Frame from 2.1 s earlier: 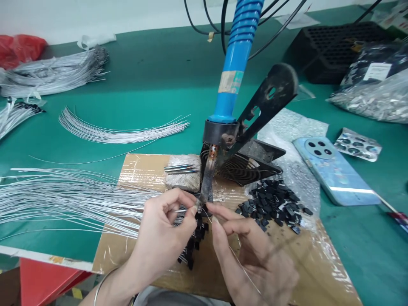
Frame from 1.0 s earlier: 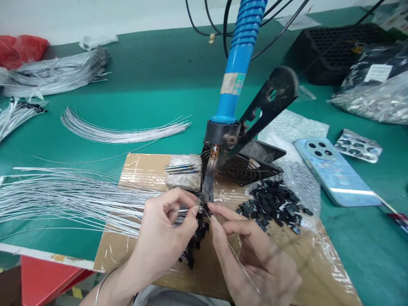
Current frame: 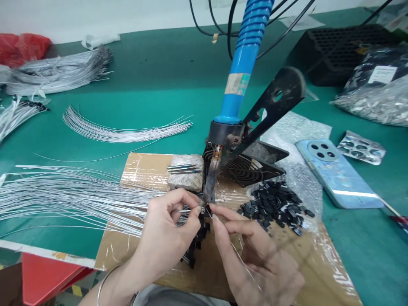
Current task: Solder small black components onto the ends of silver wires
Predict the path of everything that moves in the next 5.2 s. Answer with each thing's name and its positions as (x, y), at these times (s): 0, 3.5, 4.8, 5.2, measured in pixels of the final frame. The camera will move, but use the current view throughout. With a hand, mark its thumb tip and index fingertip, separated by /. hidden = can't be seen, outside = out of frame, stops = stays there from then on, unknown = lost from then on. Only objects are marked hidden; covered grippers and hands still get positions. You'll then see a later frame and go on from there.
right hand: (215, 224)/(219, 233) (327, 202)/(316, 196) (321, 199)/(313, 192) (357, 211)/(344, 201)

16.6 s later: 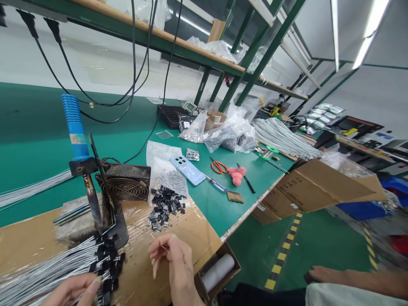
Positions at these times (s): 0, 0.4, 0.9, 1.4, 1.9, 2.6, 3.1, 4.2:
thin solder wire: (164, 248) (153, 258) (138, 272) (146, 274) (145, 269) (143, 273) stops
small black and metal component: hidden hidden (110, 280) (114, 280) (116, 288) (115, 277) stops
right hand: (174, 237)/(149, 255) (157, 247)/(141, 270) (116, 280)/(105, 282) (117, 281)/(110, 287) (119, 283)/(113, 294) (117, 278)/(110, 287) (118, 272)/(112, 286) (112, 277)/(112, 283)

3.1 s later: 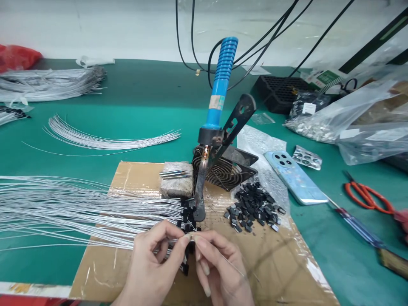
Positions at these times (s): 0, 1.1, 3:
right hand: (199, 237)/(190, 243) (196, 239)/(191, 241) (210, 236)/(195, 236)

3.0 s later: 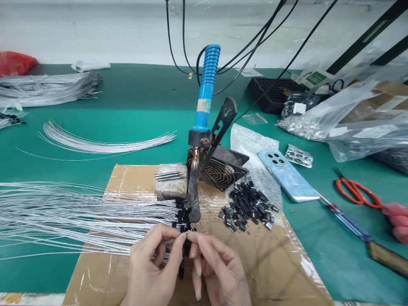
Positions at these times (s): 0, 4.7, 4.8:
pair of silver-white wires: (105, 231) (91, 214) (96, 213)
thin solder wire: (218, 258) hidden (233, 250)
small black and metal component: (189, 235) hidden (204, 240)
left hand: (178, 237)/(181, 246) (177, 227)/(177, 235) (177, 225)/(178, 232)

